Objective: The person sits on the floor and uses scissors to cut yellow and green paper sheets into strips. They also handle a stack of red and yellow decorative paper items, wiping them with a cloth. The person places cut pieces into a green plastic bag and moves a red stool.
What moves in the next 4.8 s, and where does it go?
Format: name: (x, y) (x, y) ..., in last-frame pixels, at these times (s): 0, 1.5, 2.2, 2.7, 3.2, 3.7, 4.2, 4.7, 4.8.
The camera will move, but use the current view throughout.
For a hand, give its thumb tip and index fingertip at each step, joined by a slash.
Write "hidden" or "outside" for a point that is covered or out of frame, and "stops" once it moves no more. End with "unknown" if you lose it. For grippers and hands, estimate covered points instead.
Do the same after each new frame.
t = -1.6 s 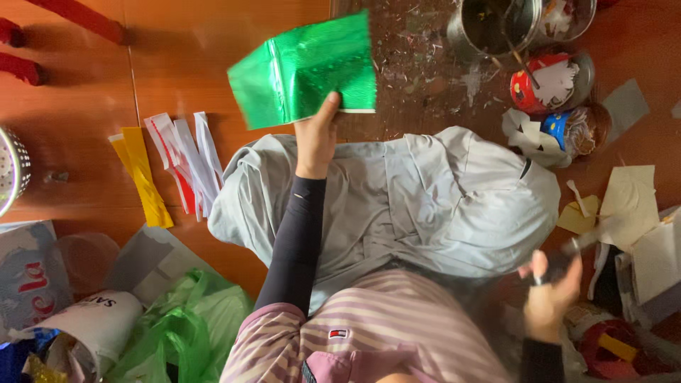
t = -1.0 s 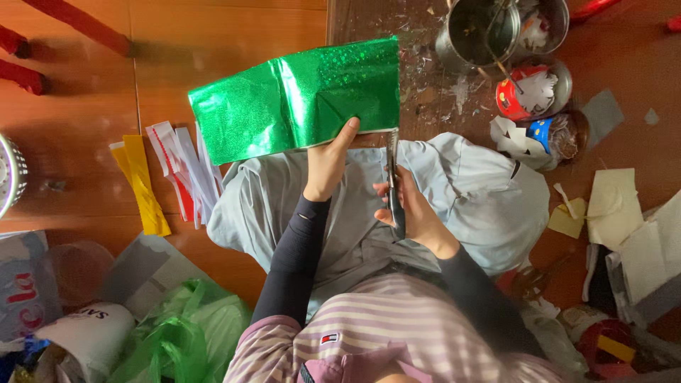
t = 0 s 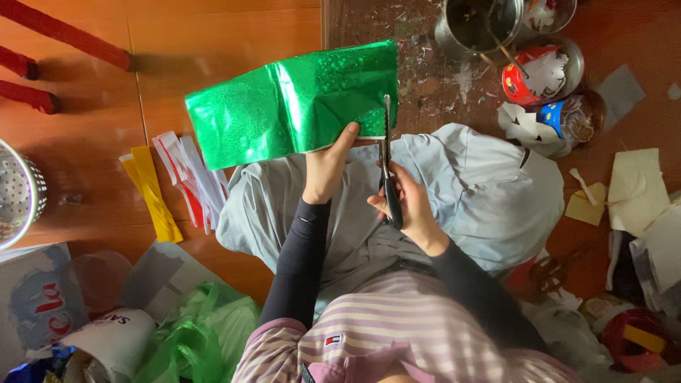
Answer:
shiny green foil sheet: (295, 104) (319, 111) (289, 109) (291, 110) (299, 110) (301, 111) (314, 111) (305, 109) (298, 113)
black-handled pinking scissors: (388, 170) (405, 150) (377, 177) (378, 171) (387, 158) (386, 153) (400, 141) (434, 104) (436, 102)
left hand: (352, 127)/(354, 114) (371, 139)/(372, 130) (352, 126)/(353, 117) (356, 129)/(357, 121) (363, 138)/(362, 129) (366, 137)/(364, 130) (377, 142)/(375, 132) (353, 149)/(346, 122) (348, 138)/(340, 120)
right hand: (368, 201)/(380, 163) (380, 170)/(393, 135) (359, 209)/(373, 159) (356, 206)/(374, 154) (366, 195)/(376, 151) (367, 186)/(374, 149) (380, 166)/(390, 135) (403, 138)/(428, 96) (404, 137)/(429, 95)

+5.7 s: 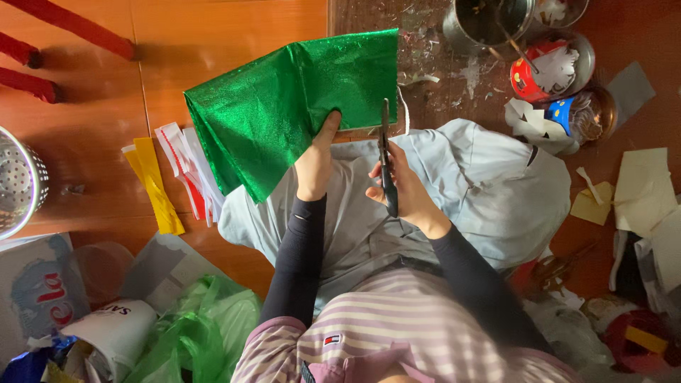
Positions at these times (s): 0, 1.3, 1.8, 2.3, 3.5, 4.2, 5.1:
shiny green foil sheet: (293, 98) (312, 107) (314, 109) (308, 103) (277, 99) (283, 103) (316, 109)
black-handled pinking scissors: (386, 160) (396, 147) (399, 138) (397, 134) (379, 169) (378, 159) (387, 147)
left hand: (335, 114)/(320, 98) (348, 119)/(345, 110) (350, 125)/(345, 110) (346, 123)/(340, 108) (325, 112)/(317, 103) (335, 115)/(324, 104) (349, 123)/(346, 111)
right hand: (363, 195)/(382, 140) (373, 175)/(387, 132) (378, 162)/(396, 112) (374, 159)/(388, 120) (368, 201)/(371, 148) (357, 190)/(372, 140) (365, 177)/(379, 140)

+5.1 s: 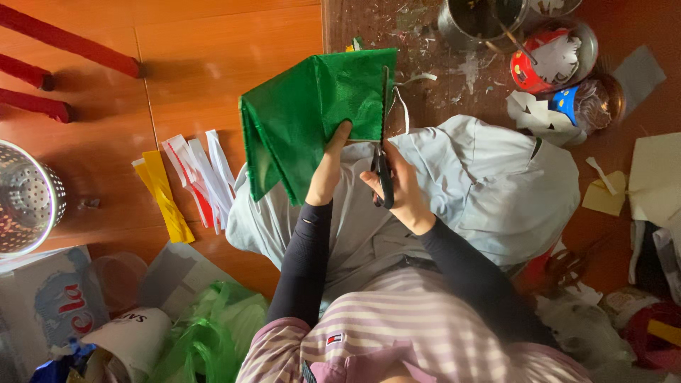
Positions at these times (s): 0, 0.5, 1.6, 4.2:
shiny green foil sheet: (312, 112) (328, 107) (324, 109) hidden
black-handled pinking scissors: (383, 147) (391, 134) (377, 123) (563, 195)
right hand: (362, 178)/(375, 140) (370, 157)/(380, 118) (362, 145)/(366, 116) (541, 199)/(556, 202)

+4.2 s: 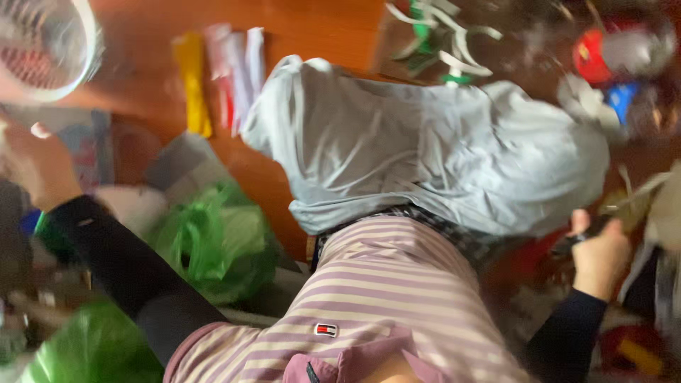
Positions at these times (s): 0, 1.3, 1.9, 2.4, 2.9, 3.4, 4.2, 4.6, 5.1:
bunch of green and white paper trimmings: (438, 37) (399, 11) (449, 64) (660, 126) (641, 146) (641, 146) (641, 146) (641, 146) hidden
right hand: (574, 222)/(586, 228) (380, 30)/outside (461, 73)/(462, 57) (650, 129)/(676, 122) (511, 60)/(519, 47) (489, 44)/(503, 24) (549, 135)/(576, 128) (559, 158)/(584, 154) (508, 127)/(514, 121)

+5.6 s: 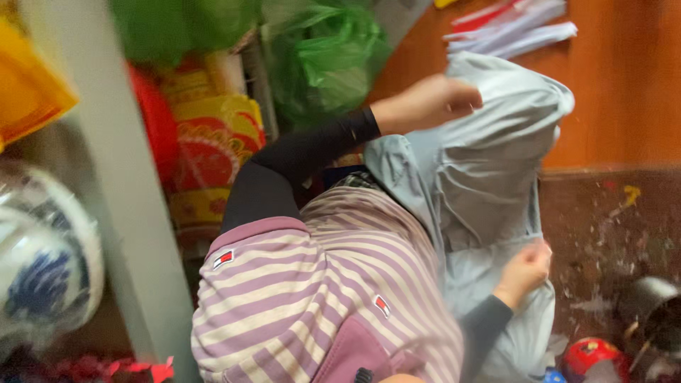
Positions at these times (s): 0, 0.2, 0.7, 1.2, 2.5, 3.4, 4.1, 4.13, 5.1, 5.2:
clear plastic packet of decorative papers: (213, 160) (213, 160) (262, 166) (252, 155) (272, 147) (297, 147) (304, 137) (304, 138) (399, 178) (399, 178)
red and yellow decorative paper with flower band: hidden hidden hidden hidden (327, 151) (440, 153) outside outside (668, 194) outside
pink and green paper ornament: hidden hidden hidden hidden hidden (349, 149) outside outside outside outside
left hand: (468, 115)/(470, 110) (355, 72)/(349, 65) (293, 115)/(293, 103) (276, 108)/(279, 91) (337, 78)/(336, 72) (320, 90)/(334, 81) (326, 86)/(323, 65) (327, 90)/(325, 68) (568, 206)/(578, 199) (566, 204)/(573, 199)
right hand: (540, 253)/(542, 245) (538, 251)/(543, 245) (568, 270)/(585, 263) (576, 268)/(595, 261) (366, 182)/(362, 159) (506, 205)/(503, 193) outside outside (614, 246)/(623, 240) (634, 239)/(643, 235)

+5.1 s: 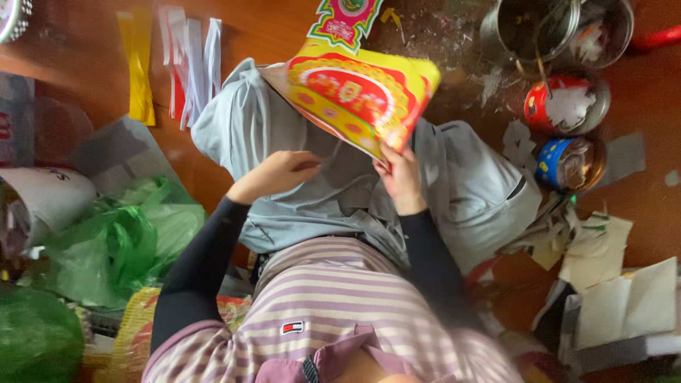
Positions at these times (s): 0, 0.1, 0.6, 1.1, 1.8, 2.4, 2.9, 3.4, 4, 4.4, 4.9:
red and yellow decorative paper with flower band: (356, 98) (354, 81) (309, 88) (380, 169) (417, 122) (414, 127) (404, 101) (425, 85) (412, 96) (495, 136) hidden
red decorative paper with yellow dragon motif: hidden hidden hidden hidden hidden hidden hidden hidden (470, 60) (384, 83) (402, 74)
pink and green paper ornament: (349, 13) (376, 14) outside outside outside outside (622, 294) hidden hidden hidden hidden
left hand: (315, 175)/(319, 162) (312, 176)/(317, 166) (318, 135)/(317, 123) (348, 149)/(355, 144) (372, 114)/(379, 102) (365, 112)/(372, 102) (359, 93)/(366, 85) (356, 73)/(360, 72) (357, 70)/(365, 65) (349, 72)/(355, 62) (340, 82)/(343, 68)
right hand: (384, 143)/(385, 134) (381, 131)/(382, 123) (353, 186)/(345, 187) (446, 150)/(440, 135) (455, 83)/(473, 66) (467, 30)/(480, 17) (576, 305)/(591, 302) (481, 133)/(485, 127) (459, 106)/(469, 96) (517, 186)/(509, 191) (594, 297)/(597, 294)

